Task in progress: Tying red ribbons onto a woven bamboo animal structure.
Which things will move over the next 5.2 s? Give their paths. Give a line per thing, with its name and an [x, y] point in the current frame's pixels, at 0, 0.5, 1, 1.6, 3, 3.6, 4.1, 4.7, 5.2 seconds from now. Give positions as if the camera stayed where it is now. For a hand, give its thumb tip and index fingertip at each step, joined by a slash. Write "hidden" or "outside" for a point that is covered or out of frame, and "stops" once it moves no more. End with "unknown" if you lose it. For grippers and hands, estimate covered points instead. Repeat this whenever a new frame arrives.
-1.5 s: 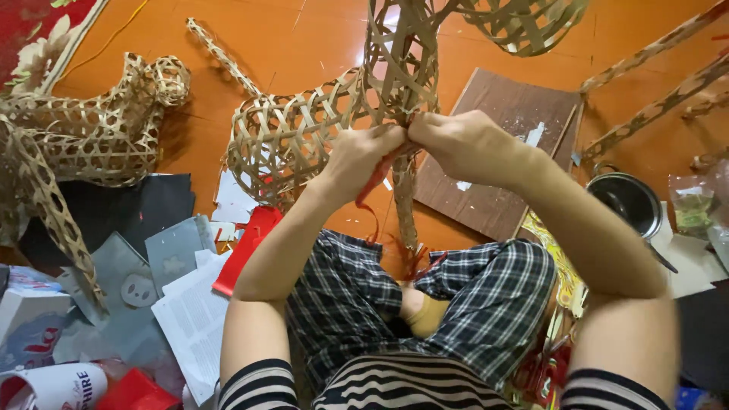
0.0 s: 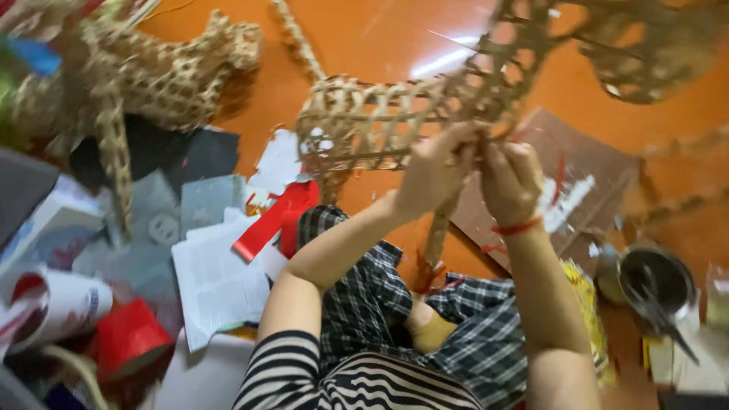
woven bamboo animal frame: [450, 105] [437, 110] [440, 117] [404, 134] [431, 125] [439, 113] [438, 106] [436, 110] [454, 85]
thin red ribbon: [518, 225] [547, 245] [559, 249] [464, 256] [474, 224] [456, 178] [454, 243] stops
red-handled scissors: hidden hidden hidden hidden [613, 359] [521, 180] [579, 311] [585, 352] [585, 352]
left hand: [479, 141]/[484, 128] [468, 151]/[466, 140] [477, 152]/[479, 145] [504, 150]/[507, 139] [483, 166]/[484, 161] [465, 176]/[461, 173] [427, 241]/[419, 243] [464, 207]/[459, 178] [437, 191]/[443, 168]
right hand: [485, 146]/[483, 147] [489, 151]/[484, 146] [514, 131]/[516, 139] [429, 246]/[422, 230] [567, 361]/[578, 357] [507, 204]/[485, 197] [557, 291]/[569, 293] [511, 237]/[510, 227] [459, 222]/[453, 201]

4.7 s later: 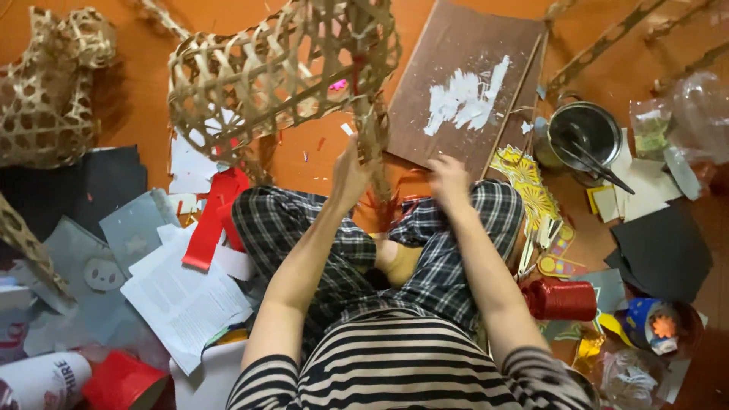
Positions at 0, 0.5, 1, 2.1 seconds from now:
woven bamboo animal frame: [305, 66] [311, 30] [361, 26] [373, 19]
left hand: [378, 163]/[361, 134] [343, 159]/[339, 132] [330, 165]/[330, 140] [299, 148]/[305, 143]
right hand: [437, 170]/[434, 159] [389, 167]/[376, 148] [397, 158]/[398, 140] [381, 144]/[386, 131]

